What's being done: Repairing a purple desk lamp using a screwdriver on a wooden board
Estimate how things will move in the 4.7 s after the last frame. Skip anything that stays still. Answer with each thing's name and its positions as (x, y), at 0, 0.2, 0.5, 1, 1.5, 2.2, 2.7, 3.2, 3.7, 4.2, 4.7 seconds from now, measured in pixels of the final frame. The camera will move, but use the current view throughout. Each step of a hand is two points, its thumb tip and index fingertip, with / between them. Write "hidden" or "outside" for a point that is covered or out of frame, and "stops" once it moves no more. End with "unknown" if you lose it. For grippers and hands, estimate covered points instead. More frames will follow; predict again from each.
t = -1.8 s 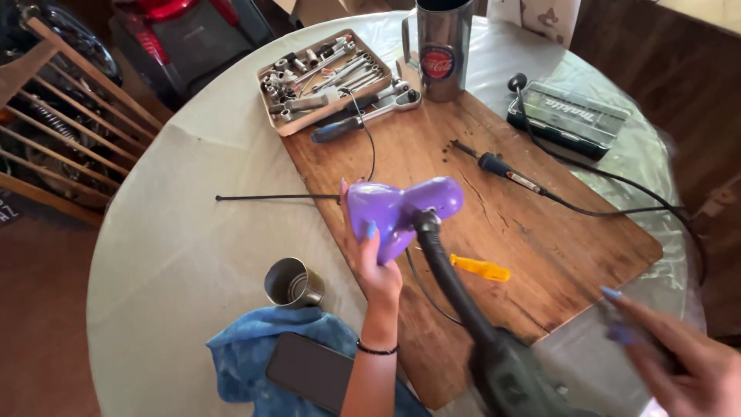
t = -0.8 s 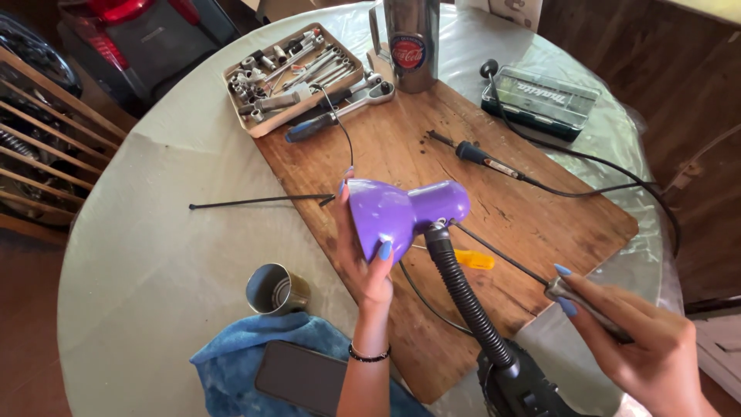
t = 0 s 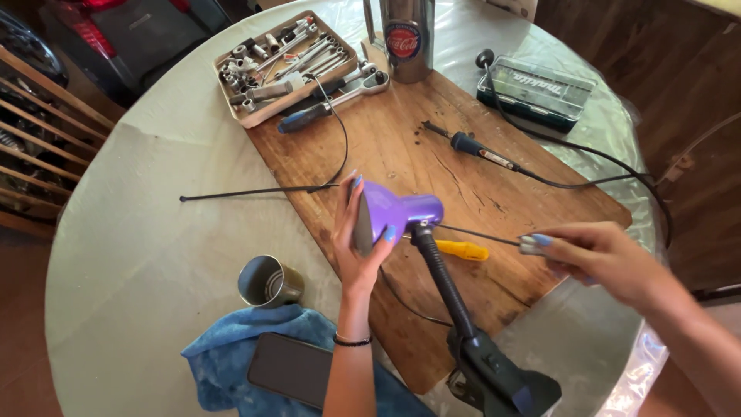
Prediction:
purple gooseneck desk lamp: (401, 214) (391, 221) (388, 223) stops
screwdriver with clear gray handle: (524, 244) (504, 245) (493, 259) (488, 266) (496, 247) (485, 254) (499, 251) (493, 200) (455, 185) (482, 202) (482, 202)
left hand: (390, 229)/(361, 184) (381, 232)/(354, 196) (376, 237)/(346, 200) (376, 240)/(346, 203) (375, 240)/(344, 202) (374, 240)/(342, 204) (371, 241)/(341, 203) (375, 239)/(340, 202) stops
right hand: (547, 244)/(526, 241) (517, 242)/(497, 238) (509, 266)/(489, 247) (502, 281)/(486, 258) (509, 246)/(481, 243) (504, 268)/(477, 249) (514, 261)/(491, 241) (511, 226)/(496, 199) (453, 205)/(445, 195) (433, 235)/(416, 215) (421, 244)/(403, 231)

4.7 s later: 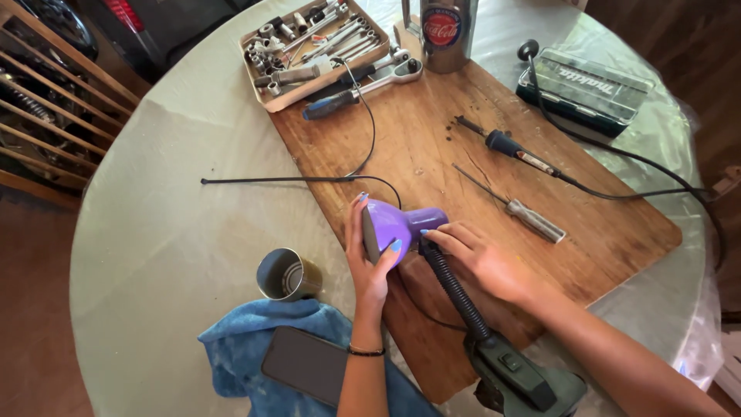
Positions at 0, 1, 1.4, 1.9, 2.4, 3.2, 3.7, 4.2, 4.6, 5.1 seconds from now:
purple gooseneck desk lamp: (406, 225) (387, 224) (384, 224) (387, 221) (388, 221) (389, 221) stops
left hand: (400, 243)/(363, 197) (358, 247)/(333, 206) (352, 244)/(324, 207) (355, 238)/(327, 205) (355, 239)/(328, 207) (361, 241)/(331, 206) (365, 246)/(334, 203) (369, 248)/(337, 197) (367, 258)/(336, 199) (369, 249)/(345, 194)
right hand: (446, 249)/(427, 234) (543, 378)/(497, 344) (432, 248)/(435, 225) (417, 247)/(428, 196) (419, 244)/(426, 198) (422, 241)/(428, 200) (425, 238)/(429, 204) (425, 241)/(429, 211) (425, 246)/(428, 217) (426, 244)/(430, 217)

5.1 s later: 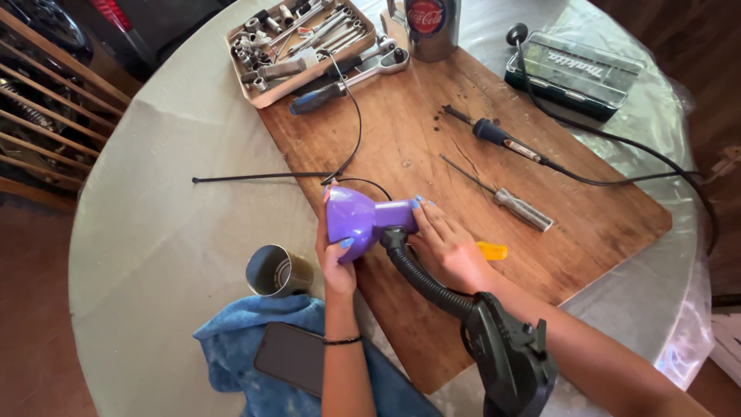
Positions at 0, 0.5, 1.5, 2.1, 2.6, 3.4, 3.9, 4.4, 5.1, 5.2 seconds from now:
left hand: (353, 240)/(327, 186) (364, 232)/(327, 187) (406, 253)/(396, 241) (404, 255)/(403, 240) (386, 254)/(398, 237) (375, 231)/(393, 223) (374, 231)/(390, 222) (375, 243)/(386, 222) (412, 259)/(395, 235) (411, 259)/(397, 236)
right hand: (410, 234)/(413, 206) (412, 236)/(399, 213) (410, 242)/(396, 220) (411, 236)/(399, 222) (409, 239)/(400, 223) (406, 228)/(392, 207) (406, 225)/(392, 206) (406, 236)/(392, 209) stops

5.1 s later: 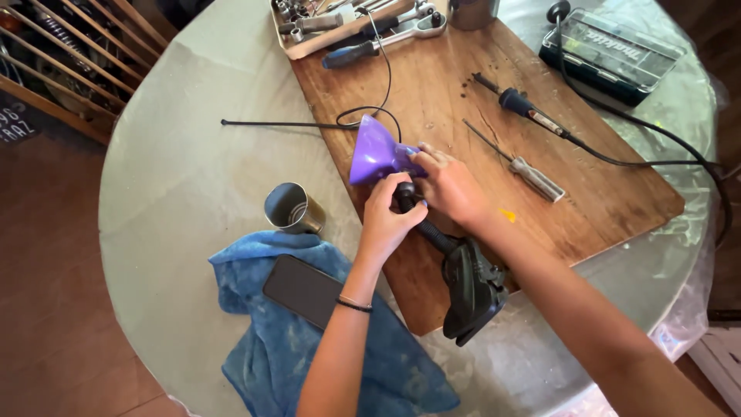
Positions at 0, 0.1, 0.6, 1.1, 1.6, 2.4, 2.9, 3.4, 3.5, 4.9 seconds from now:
purple gooseneck desk lamp: (390, 156) (389, 157) (392, 153) (392, 161) (394, 159) (395, 165) (398, 168) (394, 140) (394, 122) (377, 93)
left hand: (424, 205)/(411, 180) (423, 206)/(413, 181) (424, 204)/(418, 184) (425, 207)/(417, 197) (418, 195)/(415, 189) (430, 216)/(422, 198) (430, 223)/(425, 202) (426, 194)/(421, 176) (425, 180)/(420, 163) (404, 141)/(400, 133)
right hand: (415, 182)/(411, 161) (415, 182)/(410, 163) (418, 182)/(412, 163) (415, 184)/(412, 164) (428, 178)/(413, 158) (431, 177)/(413, 161) (449, 162)/(426, 157) (441, 154)/(425, 119) (443, 140)/(428, 104) (425, 115)/(413, 76)

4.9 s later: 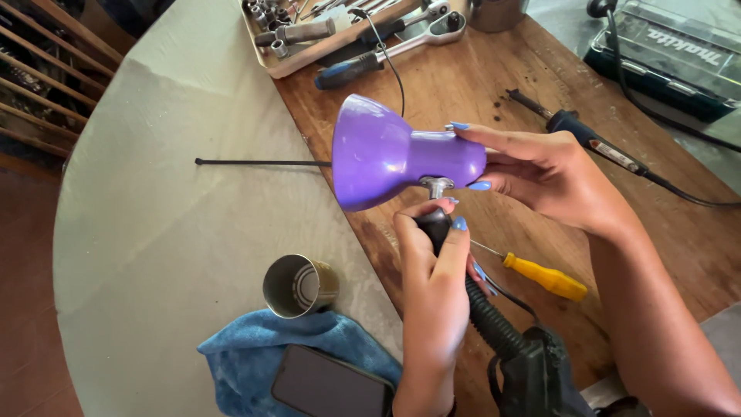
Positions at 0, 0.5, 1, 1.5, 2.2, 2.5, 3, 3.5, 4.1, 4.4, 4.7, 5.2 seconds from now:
purple gooseneck desk lamp: (411, 158) (410, 160) (396, 162) (399, 160) (402, 159) (400, 161) (403, 166) (400, 165) (397, 167) (402, 168) (425, 174) (436, 176)
left hand: (458, 227)/(448, 212) (455, 229)/(447, 210) (443, 218)/(430, 201) (448, 220)/(435, 200) (448, 222)/(436, 203) (447, 221)/(435, 203) (448, 216)/(436, 199) (444, 218)/(433, 200) (442, 219)/(431, 201) (443, 218)/(432, 200) (458, 213)/(448, 197) (467, 215)/(455, 197)
right hand: (481, 185)/(462, 132) (476, 188)/(459, 134) (496, 190)/(493, 182) (501, 186)/(496, 177) (499, 189)/(498, 185) (489, 179)/(488, 171) (458, 165)/(448, 167) (461, 165)/(450, 165) (481, 150)/(482, 145) (492, 140)/(495, 132) (489, 158)/(490, 148) (506, 162)/(509, 151)

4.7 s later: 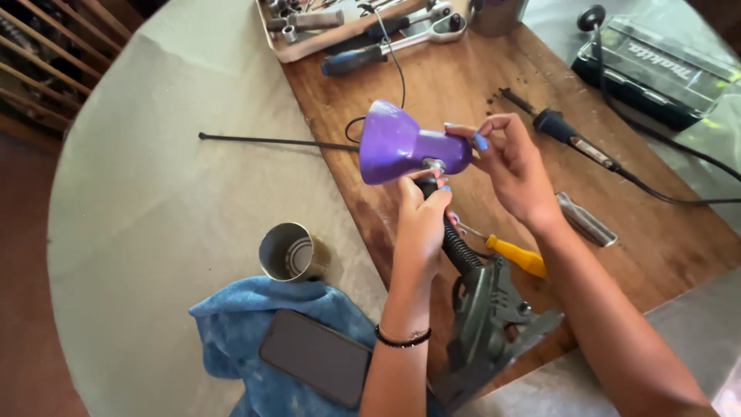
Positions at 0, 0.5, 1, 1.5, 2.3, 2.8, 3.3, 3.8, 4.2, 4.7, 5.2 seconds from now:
purple gooseneck desk lamp: (416, 149) (426, 153) (426, 152) (431, 142) (435, 136) (455, 146) (449, 148) (448, 152) (447, 150) (444, 151) (453, 151)
left hand: (444, 188)/(435, 174) (452, 192)/(442, 176) (449, 191)/(441, 172) (460, 191)/(451, 174) (462, 194)/(455, 178) (481, 198)/(473, 179) (474, 195)/(463, 178) (472, 194)/(462, 179) (470, 196)/(460, 180) (469, 199)/(460, 181) (475, 205)/(470, 185)
right hand: (474, 136)/(475, 127) (489, 142)/(492, 132) (493, 142)/(496, 132) (496, 133)/(500, 120) (498, 172)/(502, 160) (503, 181)/(502, 174) (494, 179)/(494, 173) (491, 184)/(492, 176) (484, 188)/(483, 182) (481, 183)/(486, 177) (477, 187)/(485, 177)

